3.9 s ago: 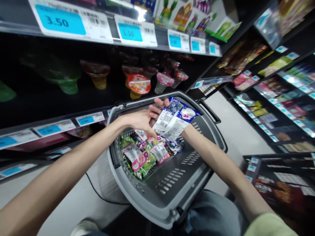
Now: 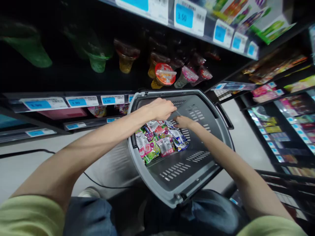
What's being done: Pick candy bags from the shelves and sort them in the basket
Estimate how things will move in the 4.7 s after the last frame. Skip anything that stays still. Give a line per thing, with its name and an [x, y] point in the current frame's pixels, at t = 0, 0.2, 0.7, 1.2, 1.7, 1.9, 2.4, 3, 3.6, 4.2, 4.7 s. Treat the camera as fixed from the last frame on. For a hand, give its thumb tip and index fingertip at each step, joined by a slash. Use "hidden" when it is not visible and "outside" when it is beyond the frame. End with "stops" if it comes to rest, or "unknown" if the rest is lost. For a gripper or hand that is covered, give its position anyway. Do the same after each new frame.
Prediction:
blue and white blueberry gummy bag: [173, 126] [170, 127] [171, 123] [188, 108] [180, 103] [180, 102] [179, 104] [179, 105] [179, 105] [177, 105] [180, 106]
left hand: [170, 113]/[170, 114] [170, 112]/[170, 114] [169, 124]/[172, 112] [179, 120]/[182, 106] [181, 94]/[184, 101] [181, 92]/[183, 101] [179, 94]/[180, 103] [180, 99]/[180, 105] [180, 99]/[179, 104] [179, 100]/[179, 106] [181, 103]/[182, 104]
right hand: [174, 126]/[174, 123] [171, 128]/[173, 127] [171, 118]/[175, 121] unknown

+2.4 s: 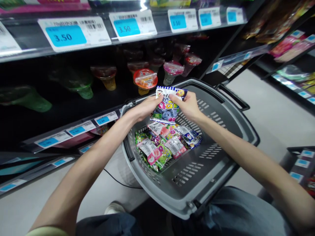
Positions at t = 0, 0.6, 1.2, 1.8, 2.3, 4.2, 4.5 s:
blue and white blueberry gummy bag: [168, 105] [168, 105] [168, 105] [167, 106] [170, 106] [185, 90] [180, 85]
left hand: [165, 95]/[171, 102] [167, 100]/[172, 104] [167, 100]/[170, 104] [167, 101]/[171, 106] [169, 103]/[173, 103] [181, 119]/[188, 121] [172, 99]/[181, 87]
right hand: [170, 96]/[170, 98] [172, 94]/[173, 97] [172, 96]/[174, 88] [171, 96]/[170, 92] [171, 96]/[173, 92] [185, 85]/[166, 92] [184, 83]/[176, 83]

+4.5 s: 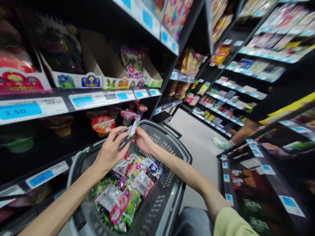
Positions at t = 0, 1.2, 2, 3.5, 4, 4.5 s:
blue and white blueberry gummy bag: [132, 131] [116, 127] [119, 116] [46, 30] [53, 37] [43, 49]
left hand: [127, 142]/[131, 134] [123, 136]/[114, 119] [111, 126]/[114, 108] [120, 178]/[126, 170] [119, 178]/[124, 172] [115, 186]/[118, 182]

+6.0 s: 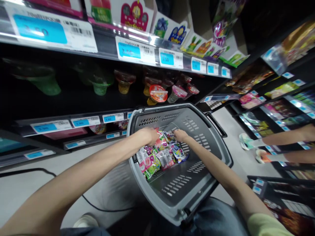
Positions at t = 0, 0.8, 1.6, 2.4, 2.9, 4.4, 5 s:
blue and white blueberry gummy bag: [172, 138] [177, 124] [187, 117] [185, 123] [186, 122] [187, 122] [189, 122]
left hand: [153, 142]/[155, 140] [162, 134]/[168, 113] [171, 131]/[177, 100] [164, 133]/[169, 104] [164, 132]/[170, 103] [166, 133]/[169, 105] [166, 133]/[171, 101]
right hand: [172, 138]/[172, 134] [172, 121]/[172, 124] [184, 110]/[170, 109] [184, 112]/[178, 120] [184, 112]/[178, 116] stops

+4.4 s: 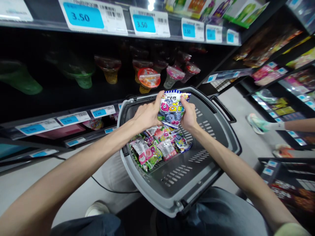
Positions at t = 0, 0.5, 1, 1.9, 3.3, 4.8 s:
blue and white blueberry gummy bag: [173, 108] [173, 107] [173, 108] [175, 103] [175, 100] [174, 99]
left hand: [162, 123]/[163, 91] [162, 123]/[163, 86] [162, 123]/[164, 87] [159, 113]/[176, 99] [164, 110]/[166, 99] [163, 117]/[167, 100]
right hand: [181, 97]/[174, 101] [181, 97]/[174, 102] [181, 97]/[173, 101] [184, 95]/[175, 94] unknown

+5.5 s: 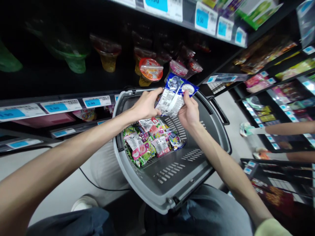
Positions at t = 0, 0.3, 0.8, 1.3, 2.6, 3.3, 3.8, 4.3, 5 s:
blue and white blueberry gummy bag: [175, 95] [175, 95] [174, 96] [174, 96] [178, 110] [184, 124] [170, 103] stops
left hand: [161, 113]/[167, 96] [162, 113]/[167, 96] [161, 113]/[167, 96] [161, 113]/[166, 95] [168, 125]/[182, 103] [167, 135]/[194, 110] [162, 116]/[171, 84] [162, 116]/[173, 85] [162, 119]/[174, 84]
right hand: [187, 91]/[181, 92] [192, 89]/[180, 91] [192, 89]/[180, 90] [191, 89]/[180, 91] [188, 91]/[182, 97] [160, 109]/[167, 98] [182, 95]/[167, 95] [169, 106]/[166, 97] [168, 106]/[165, 101]

